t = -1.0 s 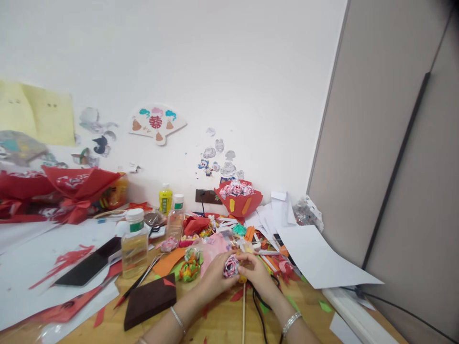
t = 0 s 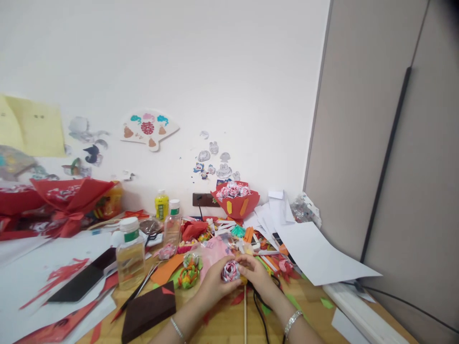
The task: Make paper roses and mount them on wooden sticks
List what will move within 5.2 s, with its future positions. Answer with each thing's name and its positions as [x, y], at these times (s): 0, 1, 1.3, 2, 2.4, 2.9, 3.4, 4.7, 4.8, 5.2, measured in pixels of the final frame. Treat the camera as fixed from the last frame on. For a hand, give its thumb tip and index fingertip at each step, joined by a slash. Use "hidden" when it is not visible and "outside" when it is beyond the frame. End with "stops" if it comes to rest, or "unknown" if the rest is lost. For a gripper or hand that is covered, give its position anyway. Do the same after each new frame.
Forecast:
red and white paper rose: [231, 271] [228, 263] [225, 260] [235, 255] [228, 281] [220, 307] [238, 265] [235, 272] [235, 275] [233, 280]
left hand: [236, 280]/[237, 259] [234, 271]/[232, 251] [228, 266]/[224, 247] [228, 254]/[230, 255] [231, 260]/[229, 261] [220, 252]/[222, 253] [233, 267]/[232, 276] [232, 262]/[229, 276] [233, 262]/[230, 273] [235, 264]/[235, 265]
right hand: [238, 267]/[235, 262] [242, 257]/[237, 250] [252, 269]/[241, 258] [239, 262]/[240, 251] [237, 266]/[235, 267] [218, 326]/[213, 302] [238, 270]/[233, 260] [233, 267]/[230, 261] [234, 265]/[232, 263] [233, 265]/[232, 269]

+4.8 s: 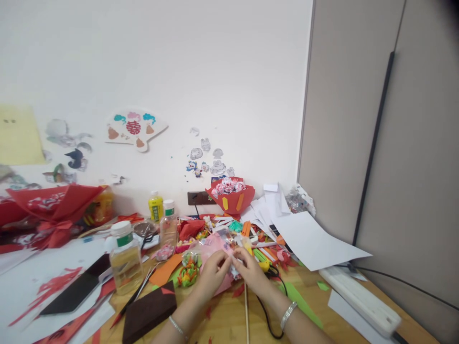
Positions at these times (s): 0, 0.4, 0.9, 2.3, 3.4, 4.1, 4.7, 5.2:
red and white paper rose: [234, 269] [232, 274] [232, 276] [235, 296] [232, 268] [233, 269] [231, 265] [229, 260]
left hand: [231, 257]/[229, 268] [233, 259]/[233, 260] [234, 261]/[230, 264] [226, 283]/[230, 284] [236, 279]/[240, 255] [238, 278]/[242, 259] [236, 270]/[238, 252] [235, 268]/[229, 244]
right hand: [232, 259]/[230, 258] [231, 259]/[231, 264] [231, 262]/[232, 263] [237, 282]/[234, 280] [240, 260]/[234, 257] [240, 263]/[234, 262] [237, 257]/[233, 255] [234, 258]/[233, 251]

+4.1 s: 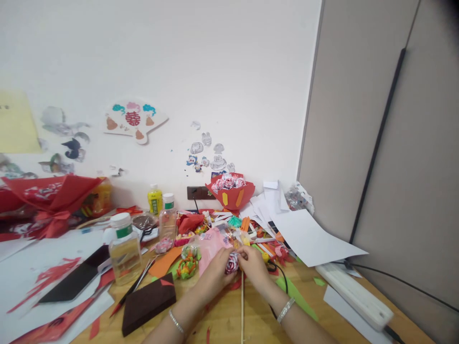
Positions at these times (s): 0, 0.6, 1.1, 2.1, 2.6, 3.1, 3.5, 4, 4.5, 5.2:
red and white paper rose: [232, 263] [230, 259] [228, 254] [225, 257] [220, 254] [218, 249] [211, 247] stops
yellow hot glue gun: [264, 257] [264, 257] [264, 257] [264, 257] [264, 257] [245, 257] [243, 249] [236, 263] [235, 262] [232, 262]
left hand: [237, 271]/[241, 254] [235, 264]/[237, 247] [234, 262]/[229, 238] [229, 261]/[230, 249] [229, 255]/[226, 244] [226, 251]/[220, 239] [221, 245]/[216, 240] [214, 241]/[214, 240] [214, 248]/[212, 238] [214, 250]/[213, 238]
right hand: [238, 257]/[233, 256] [236, 251]/[232, 250] [233, 252]/[232, 245] [229, 256]/[226, 251] [234, 251]/[226, 247] [255, 259]/[248, 254] [243, 252]/[242, 252] [238, 264]/[236, 261] [238, 261]/[236, 258] [238, 260]/[237, 262]

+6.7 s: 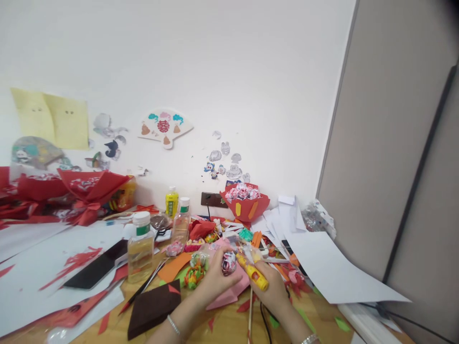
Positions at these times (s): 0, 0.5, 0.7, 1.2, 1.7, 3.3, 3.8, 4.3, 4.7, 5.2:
yellow hot glue gun: [254, 273] [255, 271] [251, 275] [259, 265] [253, 275] [259, 278] stops
large white paper sheet: [336, 269] [336, 269] [336, 269] [336, 269] [336, 269] hidden [344, 262] stops
black smartphone: [288, 247] [288, 247] [288, 247] [288, 247] [288, 247] [288, 247] [296, 244] [297, 248] stops
right hand: [253, 275]/[254, 281] [256, 268]/[256, 273] [254, 273]/[254, 278] [261, 262]/[261, 264] [261, 269]/[256, 262] unknown

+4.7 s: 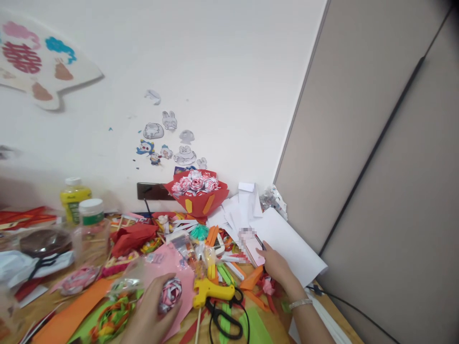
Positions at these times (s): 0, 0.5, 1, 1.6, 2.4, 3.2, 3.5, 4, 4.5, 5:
red and white paper rose: [171, 294] [172, 293] [172, 293] [174, 293] [177, 301] [180, 298] [179, 300] [181, 300] [179, 301] [178, 297]
left hand: [177, 296]/[176, 278] [177, 296]/[177, 278] [178, 296]/[178, 278] [181, 299]/[180, 279] [188, 303]/[183, 281] [189, 305]/[186, 282] [184, 307]/[186, 283] [181, 309]/[188, 284] [186, 304]/[186, 281] [186, 302]/[185, 281]
right hand: [267, 259]/[259, 249] [250, 249]/[255, 240] [249, 248]/[255, 239] [219, 263]/[215, 260] [190, 296]/[190, 305] [195, 298]/[190, 299] [193, 299]/[189, 300] [195, 301]/[188, 302] [193, 295]/[190, 304] [189, 295]/[190, 298]

